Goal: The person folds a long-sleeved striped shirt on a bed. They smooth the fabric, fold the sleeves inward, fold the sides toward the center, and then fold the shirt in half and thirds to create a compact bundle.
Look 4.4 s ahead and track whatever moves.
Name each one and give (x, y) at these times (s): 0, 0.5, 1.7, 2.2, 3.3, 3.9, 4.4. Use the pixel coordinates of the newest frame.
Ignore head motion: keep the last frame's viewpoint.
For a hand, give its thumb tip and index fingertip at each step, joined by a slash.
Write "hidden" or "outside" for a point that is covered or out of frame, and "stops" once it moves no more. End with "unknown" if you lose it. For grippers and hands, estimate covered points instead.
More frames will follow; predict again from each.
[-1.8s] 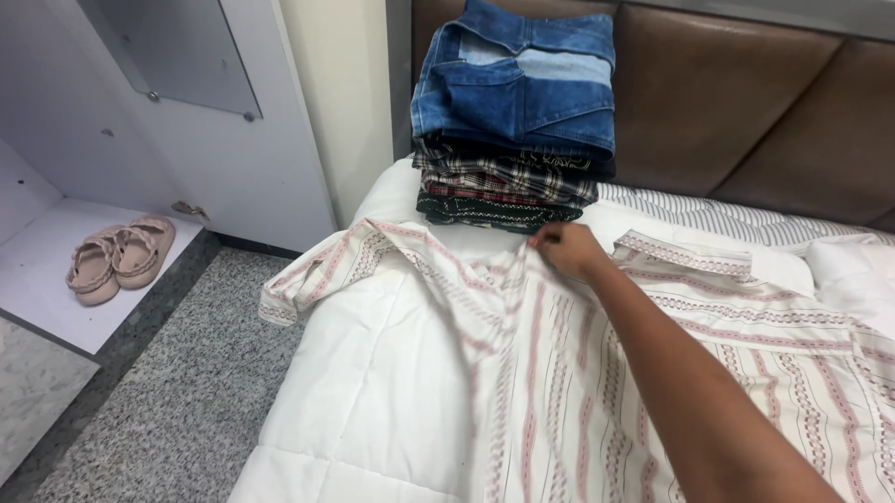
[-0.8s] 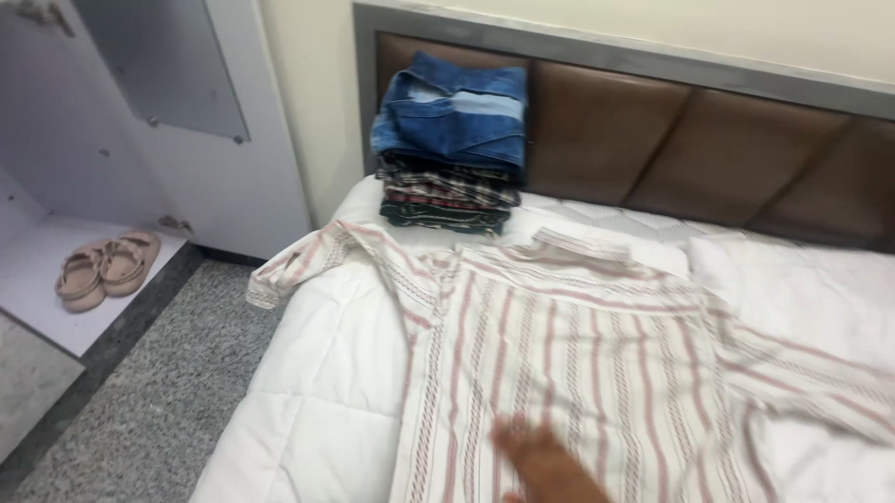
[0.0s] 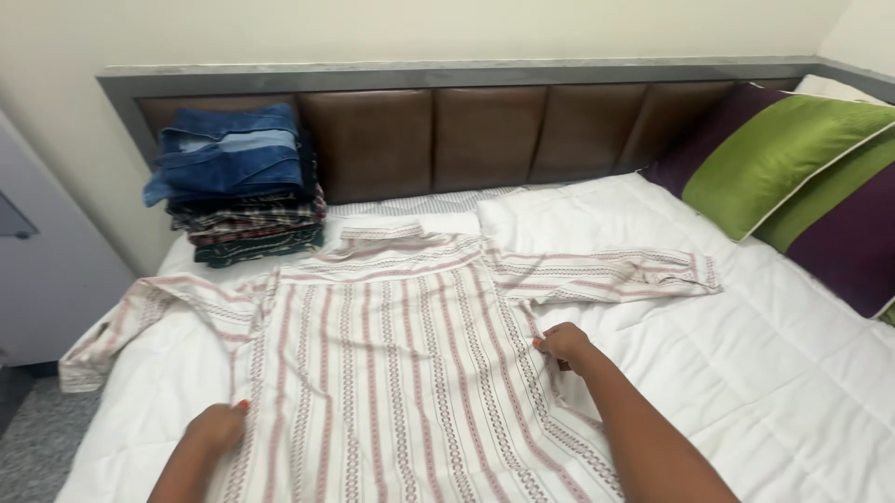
white long-sleeved shirt with pink stripes: (399, 384) (401, 386) (390, 356) (393, 363) (386, 348) (389, 356) (394, 363)
left hand: (243, 407)/(231, 429) (239, 407)/(225, 422) (304, 284)/(302, 267) (296, 259)/(290, 259) (325, 322)/(310, 298) (351, 347)/(337, 321) (278, 368)/(253, 338)
right hand: (532, 342)/(542, 340) (527, 332)/(539, 339) (445, 254)/(444, 246) (460, 237)/(469, 238) (443, 291)/(452, 267) (410, 337)/(422, 310) (441, 339)/(461, 309)

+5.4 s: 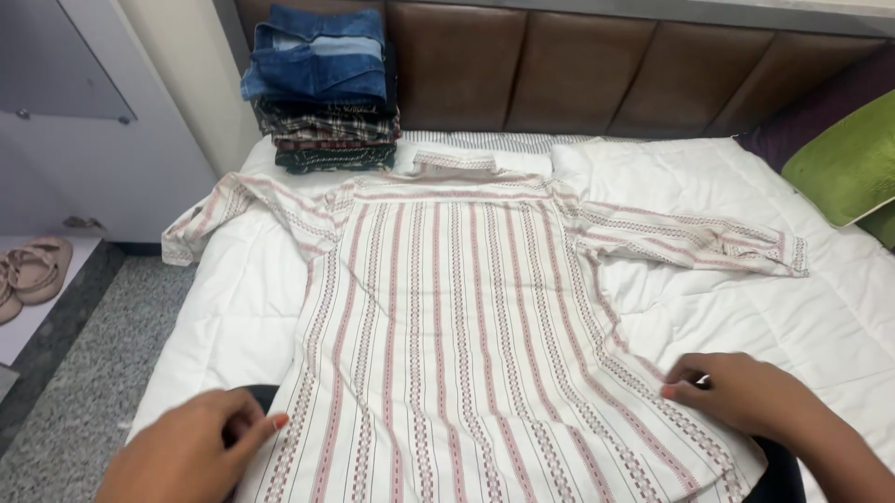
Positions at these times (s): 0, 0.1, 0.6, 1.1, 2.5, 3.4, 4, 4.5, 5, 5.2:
left hand: (278, 417)/(255, 437) (284, 452)/(247, 456) (245, 470)/(240, 465) (263, 443)/(255, 437) (395, 298)/(368, 264) (394, 280)/(381, 253) (424, 267)/(412, 237) (362, 247)/(348, 224) (414, 236)/(405, 215) (392, 233)/(384, 212)
right hand: (665, 390)/(672, 387) (682, 402)/(695, 404) (706, 418)/(720, 418) (695, 445)/(695, 420) (431, 294)/(448, 255) (459, 290)/(474, 263) (447, 278)/(461, 252) (521, 255)/(532, 232) (462, 240)/(474, 217) (504, 242)/(516, 222)

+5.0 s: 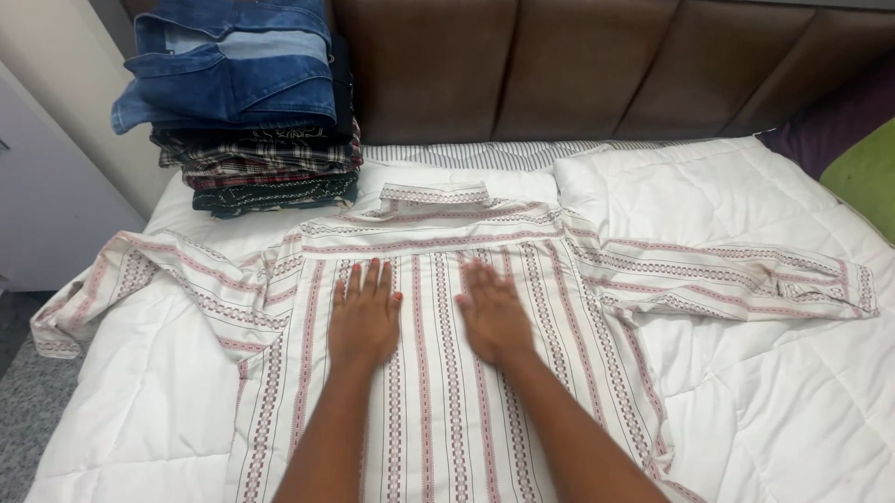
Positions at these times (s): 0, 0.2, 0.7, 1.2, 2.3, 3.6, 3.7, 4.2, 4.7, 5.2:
white long-sleeved shirt with pink stripes: (436, 384) (436, 386) (442, 381) (443, 389) (452, 403) (456, 415) (460, 409) (456, 412) stops
left hand: (398, 293)/(384, 263) (369, 291)/(357, 261) (424, 337)/(400, 305) (333, 379)/(300, 349) outside outside outside outside outside outside
right hand: (460, 295)/(472, 262) (511, 294)/(524, 263) (443, 356)/(461, 315) (551, 371)/(579, 344) outside/(771, 496) outside outside outside outside/(430, 478) outside

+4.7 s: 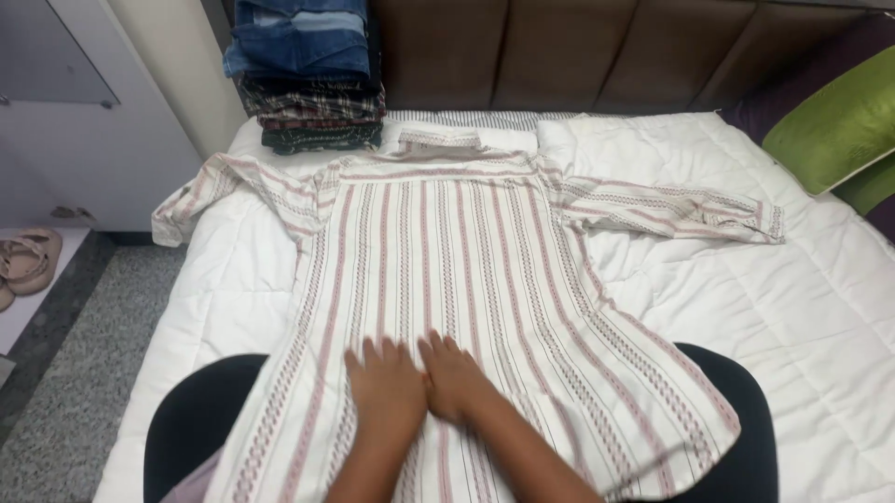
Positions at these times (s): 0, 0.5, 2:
white long-sleeved shirt with pink stripes: (445, 286) (440, 281) (448, 267)
left hand: (418, 371)/(398, 341) (335, 370)/(315, 346) (109, 222)/(59, 220)
right hand: (424, 381)/(424, 334) (479, 408)/(483, 375) (350, 301)/(352, 268)

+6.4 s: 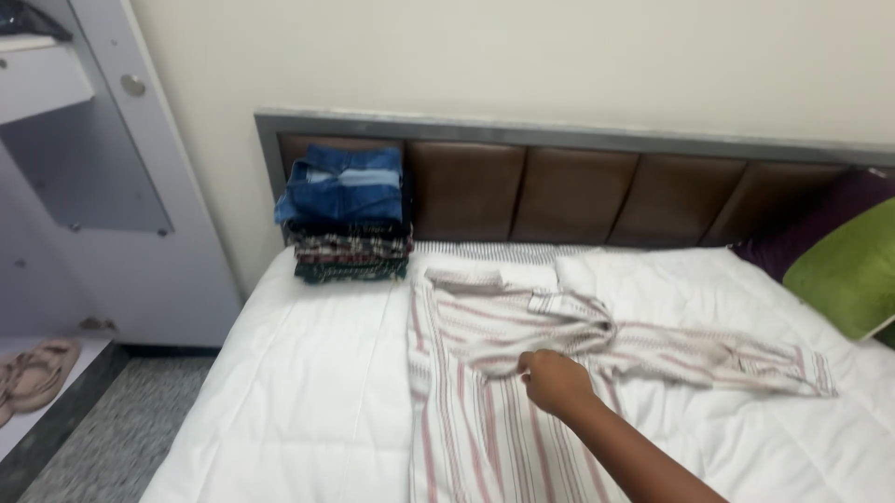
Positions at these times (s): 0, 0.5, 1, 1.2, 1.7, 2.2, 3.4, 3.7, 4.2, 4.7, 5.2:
white long-sleeved shirt with pink stripes: (503, 412) (506, 389) (513, 386) (507, 379) (512, 379) (514, 373) (524, 385) (528, 382) (521, 379) (525, 382) (530, 393)
right hand: (529, 382)/(526, 377) (517, 314)/(514, 299) (482, 294)/(479, 291) (465, 285)/(468, 273) (466, 271)/(464, 269) (479, 262)/(480, 261) (486, 269)/(484, 267) (466, 287)/(475, 293) (489, 284)/(499, 290) (558, 294)/(575, 283) (637, 269)/(636, 270)

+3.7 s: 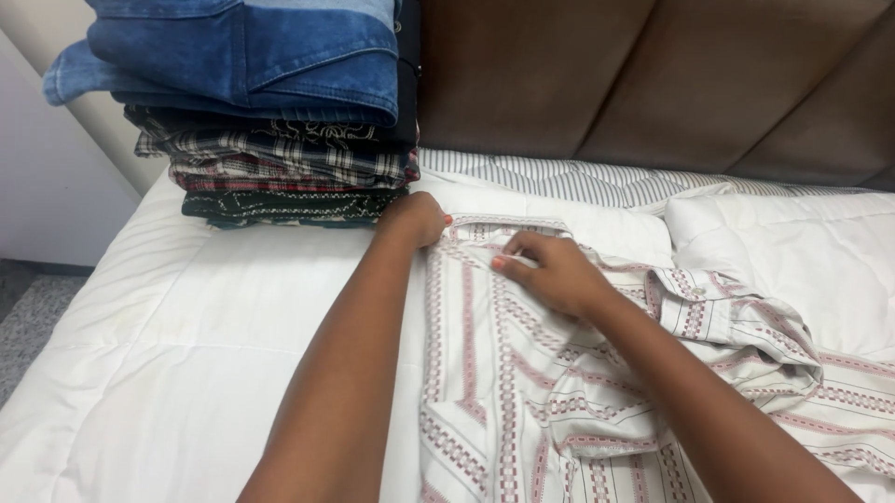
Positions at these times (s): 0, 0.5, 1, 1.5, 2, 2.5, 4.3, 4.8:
white long-sleeved shirt with pink stripes: (573, 419) (566, 420) (582, 441) (581, 448) (567, 437) (552, 436) outside (571, 477)
left hand: (452, 220)/(429, 224) (456, 248)/(422, 261) (449, 261)/(425, 248) (606, 435)/(604, 410) (669, 436)/(666, 414) (549, 257)/(530, 263) unknown
right hand: (488, 264)/(499, 267) (529, 260)/(536, 261) (649, 288)/(675, 267) (781, 248)/(769, 245) outside outside outside outside

